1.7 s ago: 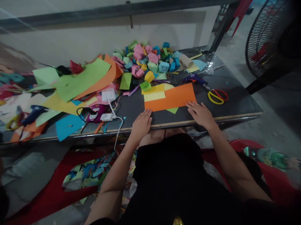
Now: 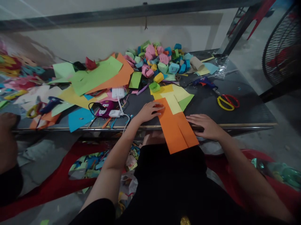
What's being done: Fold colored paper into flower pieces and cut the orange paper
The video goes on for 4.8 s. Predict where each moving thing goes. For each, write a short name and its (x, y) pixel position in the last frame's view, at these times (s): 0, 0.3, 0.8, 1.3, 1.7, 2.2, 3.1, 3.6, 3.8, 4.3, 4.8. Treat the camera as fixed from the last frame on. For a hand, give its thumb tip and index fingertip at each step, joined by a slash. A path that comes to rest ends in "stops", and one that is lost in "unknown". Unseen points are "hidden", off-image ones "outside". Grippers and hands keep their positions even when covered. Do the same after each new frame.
orange paper sheet: (175, 128) (168, 128) (174, 128) (171, 100) (169, 101) (167, 100) (172, 101) (172, 99) (172, 99) (170, 99) (168, 112)
left hand: (159, 112)/(164, 108) (161, 111)/(166, 107) (163, 111)/(168, 107) (156, 111)/(162, 113) (157, 113)/(164, 110) (164, 115)/(164, 109) (164, 110)/(164, 109) (164, 110)/(165, 108) (165, 110)/(164, 107) (171, 121)/(169, 109) (165, 126)/(168, 123)
right hand: (191, 131)/(184, 118) (183, 126)/(173, 116) (179, 125)/(169, 122) (175, 106)/(178, 104) (176, 103)/(176, 91) (168, 108)/(163, 102) (181, 99)/(181, 91) (184, 96)/(184, 86) (176, 104)/(172, 95) (172, 106)/(167, 100) (170, 126)/(168, 124)

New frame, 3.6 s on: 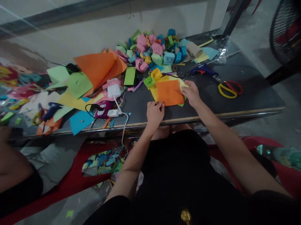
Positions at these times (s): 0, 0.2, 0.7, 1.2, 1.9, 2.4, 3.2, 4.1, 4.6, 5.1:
orange paper sheet: (170, 92) (169, 92) (167, 92) (166, 106) (167, 90) (169, 96) (164, 92) (165, 91) (168, 88) (169, 88)
left hand: (162, 104)/(163, 102) (163, 105)/(162, 101) (170, 115)/(167, 103) (164, 121)/(167, 118) (162, 91)/(159, 89) (162, 89)/(159, 91) (157, 85)/(154, 89) (157, 84)/(154, 87) (160, 91)/(156, 92) (163, 90)/(160, 89)
right hand: (182, 88)/(182, 77) (174, 97)/(169, 88) (170, 99)/(165, 93) (169, 121)/(167, 118) (178, 87)/(177, 87) (175, 93)/(177, 94) (175, 93)/(177, 92) (176, 92)/(177, 92) (177, 91)/(178, 92) (178, 89)/(179, 90)

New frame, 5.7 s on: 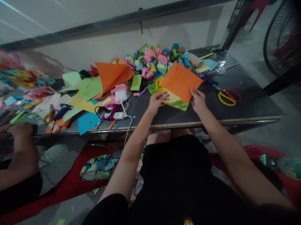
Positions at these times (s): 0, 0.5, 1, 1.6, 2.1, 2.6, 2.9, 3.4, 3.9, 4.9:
orange paper sheet: (182, 81) (183, 80) (180, 81) (176, 81) (171, 85) (175, 86) (174, 85) (172, 84) (172, 85) (173, 87)
left hand: (168, 94)/(166, 94) (166, 87)/(171, 90) (177, 94)/(176, 95) (177, 99)/(176, 100) (172, 97)/(170, 96) (161, 94)/(158, 91) (166, 95)/(166, 96) (162, 86)/(162, 88) (161, 86)/(160, 88) (164, 89)/(165, 92)
right hand: (190, 90)/(188, 91) (188, 90)/(189, 92) (185, 91)/(187, 94) (190, 88)/(190, 95) (183, 97)/(184, 95) (182, 82)/(182, 84) (182, 90)/(181, 91) (177, 89)/(179, 87) (176, 94)/(178, 89) (177, 93)/(178, 91)

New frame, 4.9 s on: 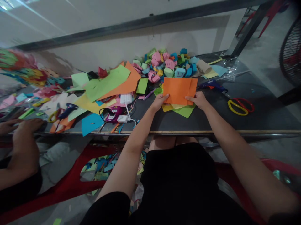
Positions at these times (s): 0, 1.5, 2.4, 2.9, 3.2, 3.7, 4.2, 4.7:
left hand: (170, 93)/(170, 96) (172, 96)/(169, 94) (172, 94)/(170, 97) (166, 91)/(164, 97) (165, 91)/(162, 96) (173, 88)/(167, 77) (179, 88)/(175, 83) (169, 83)/(171, 81)

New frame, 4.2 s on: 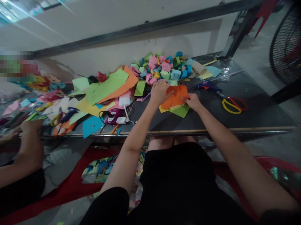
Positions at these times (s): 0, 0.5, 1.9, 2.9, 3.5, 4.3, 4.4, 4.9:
orange paper sheet: (175, 97) (173, 95) (173, 88) (184, 84) (187, 84) (176, 85) (175, 89) (175, 86)
left hand: (174, 90)/(171, 85) (165, 85)/(167, 83) (170, 101)/(168, 102) (182, 98)/(181, 100) (172, 92)/(174, 101) (169, 91)/(168, 92) (171, 93)/(170, 92) (171, 92)/(170, 92)

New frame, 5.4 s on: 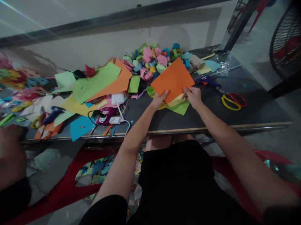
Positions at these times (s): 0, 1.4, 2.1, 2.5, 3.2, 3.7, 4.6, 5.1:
orange paper sheet: (173, 81) (168, 83) (171, 85) (168, 85) (170, 85) (166, 75) (169, 77) (170, 79)
left hand: (170, 89)/(168, 88) (171, 90)/(169, 90) (171, 94)/(168, 92) (170, 94)/(167, 92) (167, 89)/(163, 90) (177, 93)/(174, 97) stops

